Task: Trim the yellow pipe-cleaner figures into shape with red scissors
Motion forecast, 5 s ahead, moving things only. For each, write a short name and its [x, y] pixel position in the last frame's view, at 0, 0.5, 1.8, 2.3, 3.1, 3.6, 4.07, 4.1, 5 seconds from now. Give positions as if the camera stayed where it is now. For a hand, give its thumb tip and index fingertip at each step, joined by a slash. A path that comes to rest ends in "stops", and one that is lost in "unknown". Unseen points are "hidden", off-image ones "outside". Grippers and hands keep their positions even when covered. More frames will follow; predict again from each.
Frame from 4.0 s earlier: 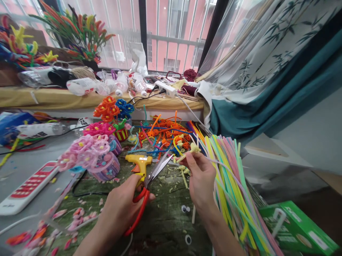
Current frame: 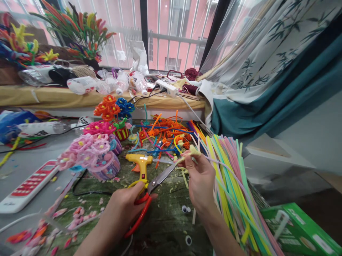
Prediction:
left hand: [153, 193]/[139, 203] [146, 195]/[140, 196] [153, 194]/[142, 199] [151, 193]/[140, 203] [147, 192]/[142, 192] [150, 194]/[142, 196] [156, 195]/[142, 203] [156, 195]/[142, 204] [155, 198]/[140, 208]

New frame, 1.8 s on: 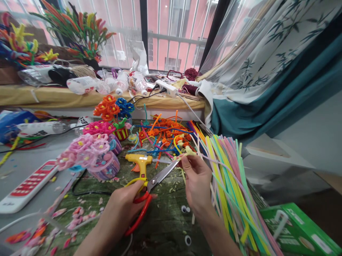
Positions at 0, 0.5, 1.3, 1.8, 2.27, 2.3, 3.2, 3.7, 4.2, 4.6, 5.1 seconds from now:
left hand: [152, 194]/[142, 199] [151, 193]/[139, 203] [147, 192]/[141, 192] [149, 194]/[142, 196] [155, 195]/[142, 203] [156, 196]/[142, 204] [155, 198]/[140, 208] [154, 199]/[139, 209] [153, 197]/[139, 207] [150, 193]/[138, 204] [152, 194]/[139, 201]
right hand: [182, 156]/[182, 159] [182, 157]/[182, 159] [183, 153]/[180, 157] [188, 152]/[187, 154] [186, 153]/[186, 154] [186, 154]/[186, 154] [186, 155]/[188, 155] [186, 155]/[188, 155] [186, 155]/[187, 156] [186, 153]/[185, 153] [186, 153]/[184, 156]

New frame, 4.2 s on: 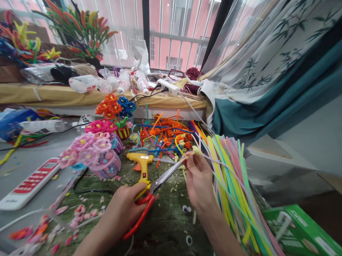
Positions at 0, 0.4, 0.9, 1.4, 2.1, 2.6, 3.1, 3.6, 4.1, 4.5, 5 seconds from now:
red and yellow handled scissors: [154, 187] [152, 185] [152, 183] [150, 181] [152, 183] [152, 187] stops
left hand: [154, 196]/[140, 206] [151, 192]/[140, 203] [154, 194]/[140, 200] [146, 195]/[140, 194] [152, 197]/[143, 199] [154, 199]/[142, 204] [154, 200]/[141, 205] [154, 201]/[141, 206] stops

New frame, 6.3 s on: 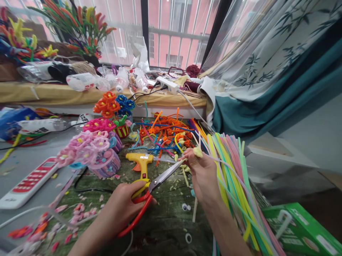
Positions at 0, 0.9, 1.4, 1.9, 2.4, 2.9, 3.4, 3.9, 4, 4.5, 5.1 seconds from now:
red and yellow handled scissors: [152, 186] [153, 186] [149, 180] [149, 179] [148, 179] [151, 184] [152, 187] stops
left hand: [153, 200]/[140, 205] [153, 200]/[138, 206] [150, 195]/[140, 200] [145, 198]/[143, 194] [148, 196]/[142, 194] [154, 195]/[142, 201] [155, 199]/[141, 207] [153, 200]/[138, 208] [153, 199]/[138, 207] [152, 196]/[137, 206] [152, 196]/[138, 206]

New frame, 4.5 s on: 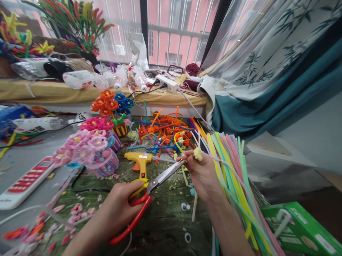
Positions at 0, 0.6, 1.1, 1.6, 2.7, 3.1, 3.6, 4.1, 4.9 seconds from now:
left hand: [151, 196]/[136, 206] [151, 196]/[137, 206] [148, 199]/[141, 203] [148, 200]/[145, 201] [149, 203]/[141, 205] [149, 204]/[139, 205] [149, 202]/[138, 204] [149, 200]/[138, 203] [149, 200]/[135, 206]

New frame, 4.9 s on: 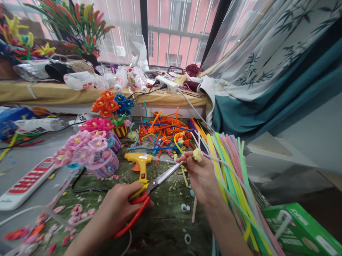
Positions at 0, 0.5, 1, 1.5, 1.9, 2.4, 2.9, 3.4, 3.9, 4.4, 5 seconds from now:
red and yellow handled scissors: [152, 186] [148, 179] [150, 179] [152, 185] [152, 186] [152, 186] [151, 187] [151, 187] [152, 187] [149, 183] [149, 179]
left hand: [149, 201]/[135, 206] [146, 196]/[140, 198] [143, 202]/[140, 197] [154, 198]/[143, 202] [153, 196]/[142, 203] [150, 195]/[138, 206] [149, 196]/[138, 206] [150, 195]/[137, 206] [150, 195]/[137, 207] [150, 194]/[137, 204] [146, 194]/[142, 186]
right hand: [187, 156]/[186, 155] [195, 152]/[194, 151] [193, 152]/[191, 151] [192, 152]/[190, 152] [190, 155]/[189, 153] [189, 154]/[189, 153] [189, 154]/[190, 154] [190, 154]/[189, 153] [189, 154]/[189, 154] [191, 152]/[190, 154] [193, 151]/[192, 156]

